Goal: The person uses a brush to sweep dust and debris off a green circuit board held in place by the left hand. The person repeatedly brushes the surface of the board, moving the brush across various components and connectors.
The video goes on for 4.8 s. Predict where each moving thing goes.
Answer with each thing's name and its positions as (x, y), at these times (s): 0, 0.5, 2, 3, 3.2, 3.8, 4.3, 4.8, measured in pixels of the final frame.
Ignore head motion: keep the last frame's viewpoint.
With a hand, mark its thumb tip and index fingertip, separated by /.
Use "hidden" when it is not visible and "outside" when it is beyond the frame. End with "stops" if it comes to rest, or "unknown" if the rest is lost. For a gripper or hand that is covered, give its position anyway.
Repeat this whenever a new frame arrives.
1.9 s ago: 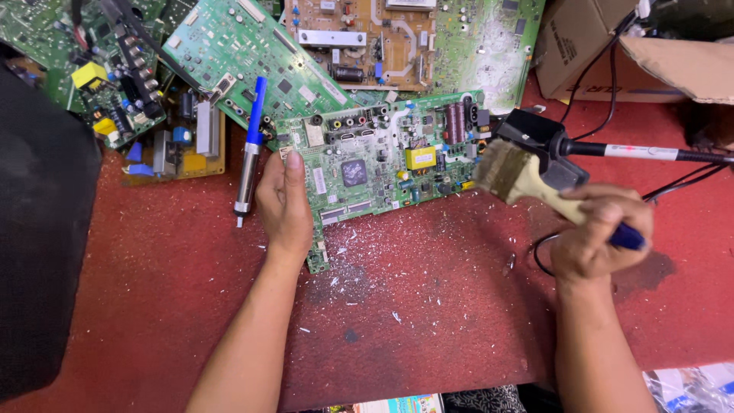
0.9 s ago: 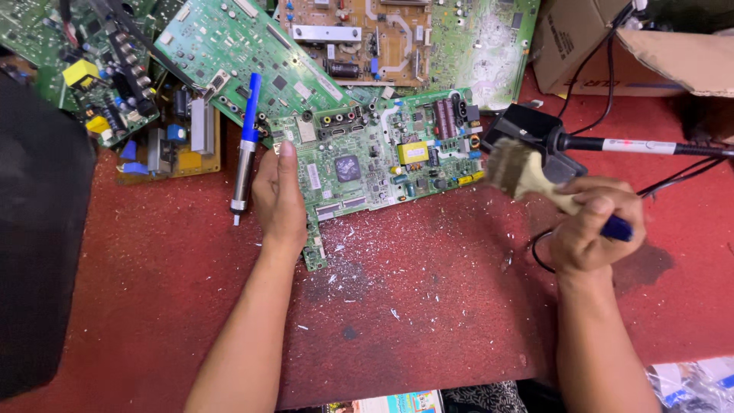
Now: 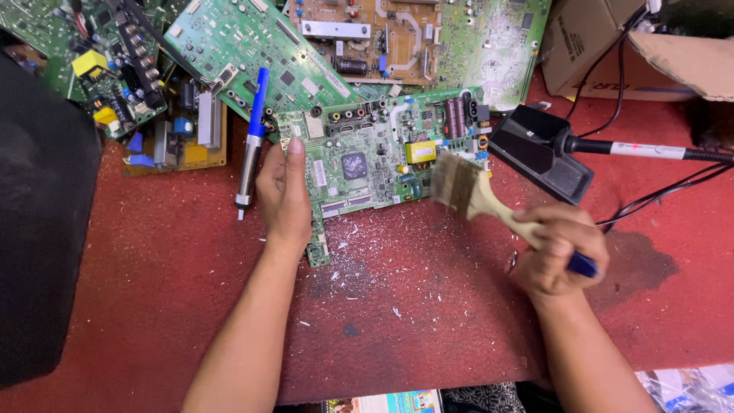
paintbrush with cream and blue handle: (505, 215) (500, 229) (507, 229) (515, 226) (503, 225) (501, 232) (529, 192) (454, 207)
left hand: (292, 146)/(305, 149) (293, 145)/(305, 148) (291, 147)/(298, 147) (295, 147)/(309, 156) (294, 147)/(280, 145) (295, 147)/(305, 168) (297, 150)/(310, 157) (304, 143)/(306, 136)
right hand: (559, 242)/(537, 237) (563, 249)/(531, 243) (557, 242)/(527, 243) (587, 257)/(556, 243) (555, 238)/(529, 237) (555, 243)/(529, 242) (561, 218)/(592, 212) (468, 229)/(479, 225)

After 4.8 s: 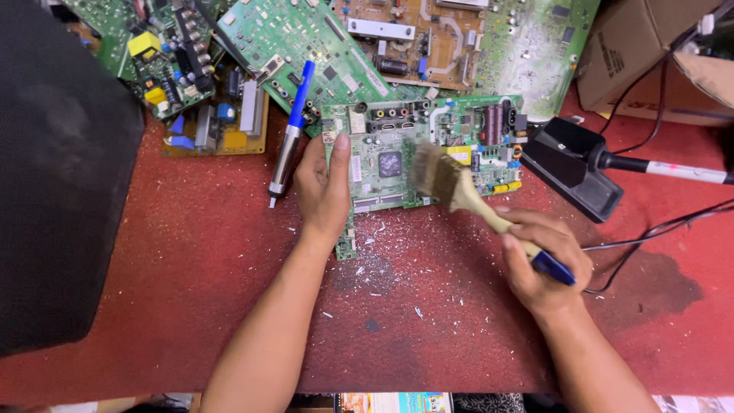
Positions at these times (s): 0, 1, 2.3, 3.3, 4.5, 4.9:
paintbrush with cream and blue handle: (486, 212) (486, 219) (500, 235) (511, 219) (490, 208) (492, 202)
left hand: (346, 137)/(344, 130) (309, 140)/(323, 127) (308, 141)/(323, 125) (318, 143)/(330, 172) (326, 146)/(339, 167) (326, 153)/(339, 138)
right hand: (500, 235)/(511, 232) (505, 254)/(507, 247) (514, 262)/(516, 258) (555, 244)/(535, 235) (526, 245)/(512, 233) (511, 238)/(512, 231)

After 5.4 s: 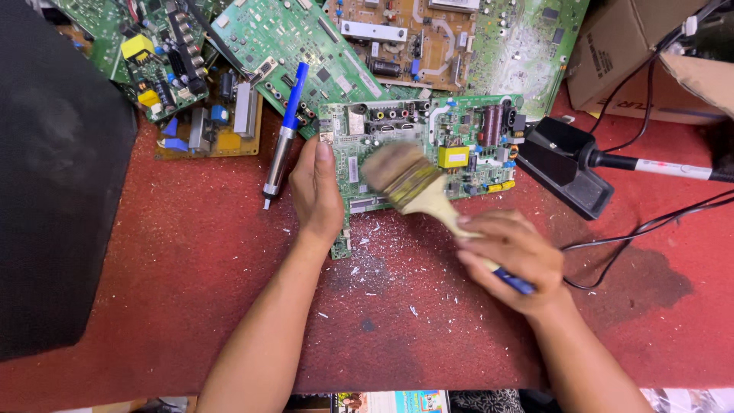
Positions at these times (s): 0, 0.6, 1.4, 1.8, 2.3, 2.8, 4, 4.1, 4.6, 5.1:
paintbrush with cream and blue handle: (447, 216) (510, 177) (558, 184) (564, 211) (565, 204) (563, 189) (592, 210) (581, 202) (570, 199) (591, 197)
left hand: (318, 155)/(330, 138) (327, 155)/(339, 168) (324, 148)/(331, 173) (319, 144)/(326, 172) stops
right hand: (460, 257)/(460, 249) (535, 204)/(532, 199) (619, 200)/(590, 199) (624, 198)/(582, 212) (630, 219)/(591, 218) (617, 211)/(599, 207) (667, 206)/(616, 211) (637, 210)/(597, 212) (594, 210)/(593, 201) (619, 186)/(634, 185)

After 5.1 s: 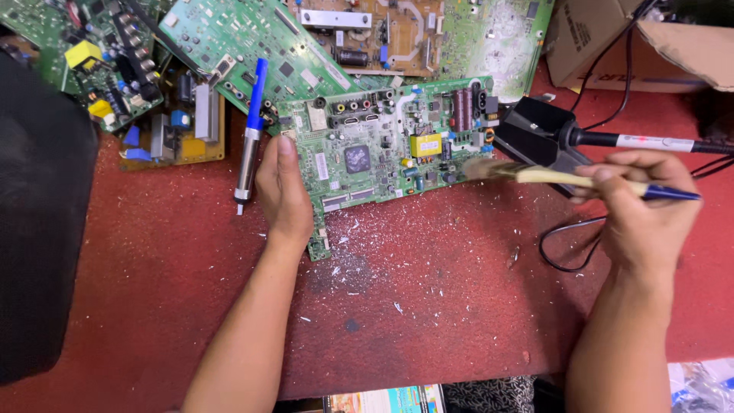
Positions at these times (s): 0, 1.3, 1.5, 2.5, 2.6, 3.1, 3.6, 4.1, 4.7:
paintbrush with cream and blue handle: (571, 179) (540, 171) (569, 171) (544, 188) (556, 191) (550, 164) (526, 164) (578, 122) (575, 105)
left hand: (281, 144)/(291, 174) (286, 149)/(297, 174) (288, 149)/(299, 174) (288, 148)/(299, 175) (289, 148)/(301, 172) (297, 156)/(310, 164) (296, 156)/(310, 167) (311, 166)/(320, 151) (309, 165)/(320, 150)
right hand: (598, 166)/(614, 163) (572, 164)/(568, 173) (613, 165)/(600, 172) (588, 172)/(571, 187) (613, 177)/(583, 189) (599, 205)/(581, 182) (557, 184)/(547, 178) (627, 111)/(605, 117) (608, 91)/(597, 103)

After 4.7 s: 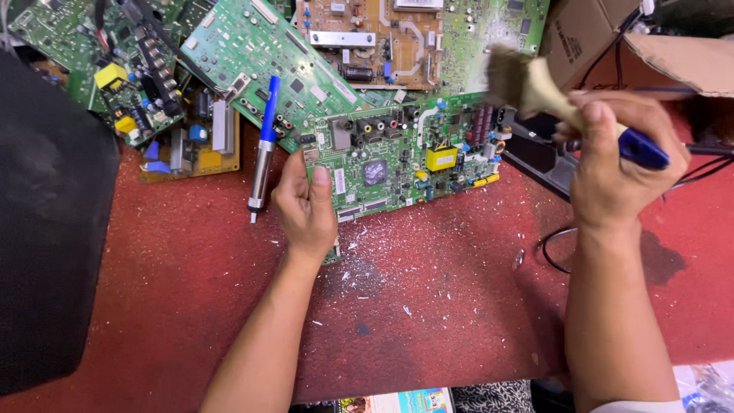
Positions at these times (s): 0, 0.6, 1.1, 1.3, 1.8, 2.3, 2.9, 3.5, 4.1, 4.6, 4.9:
paintbrush with cream and blue handle: (569, 111) (553, 113) (549, 109) (480, 139) (476, 103) (444, 74) (541, 137) (448, 226) (421, 205) (391, 217) (381, 229)
green circuit board with yellow transformer and ports: (406, 161) (406, 160) (405, 159) (406, 159) (407, 163) (405, 164) (398, 159) (391, 154) stops
left hand: (320, 173)/(329, 159) (320, 172)/(329, 163) (317, 172)/(326, 155) (316, 171)/(325, 161) (314, 176)/(325, 181) (309, 174)/(329, 161) (293, 163)/(317, 181) (280, 155)/(291, 135) (279, 156)/(291, 133) (265, 161)/(294, 128) (252, 167)/(300, 125)
right hand: (599, 98)/(590, 109) (589, 106)/(578, 112) (550, 105)/(553, 115) (475, 167)/(478, 162) (518, 83)/(504, 93) (476, 26)/(471, 47) (584, 127)/(576, 140) (440, 261)/(444, 257) (429, 238)/(426, 237) (395, 257)/(395, 243) (389, 267)/(386, 258)

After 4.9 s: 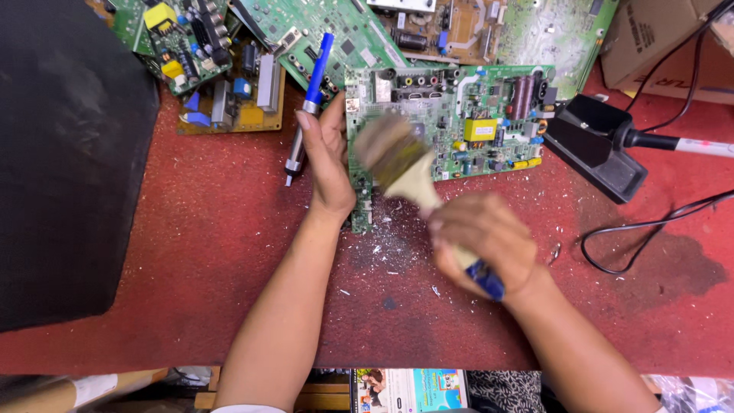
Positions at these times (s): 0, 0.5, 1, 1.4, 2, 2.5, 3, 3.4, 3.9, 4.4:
paintbrush with cream and blue handle: (429, 203) (443, 226) (463, 215) (517, 198) (548, 195) (585, 170) (565, 189) (571, 200) (590, 187) (613, 180)
left hand: (297, 126)/(345, 88) (300, 121)/(342, 87) (302, 117)/(338, 86) (305, 118)/(332, 91) (315, 117)/(332, 93) (322, 120)/(329, 93) (316, 119)/(325, 93) (319, 118)/(323, 94) (321, 120)/(325, 97) (325, 119)/(325, 96)
right hand: (433, 243)/(431, 233) (450, 248)/(450, 222) (465, 241)/(456, 231) (522, 220)/(513, 212) (557, 200)/(571, 174) (588, 185)/(605, 173) (578, 200)/(573, 199) (585, 202)/(576, 199) (607, 182)/(599, 183) (643, 172)/(630, 173)

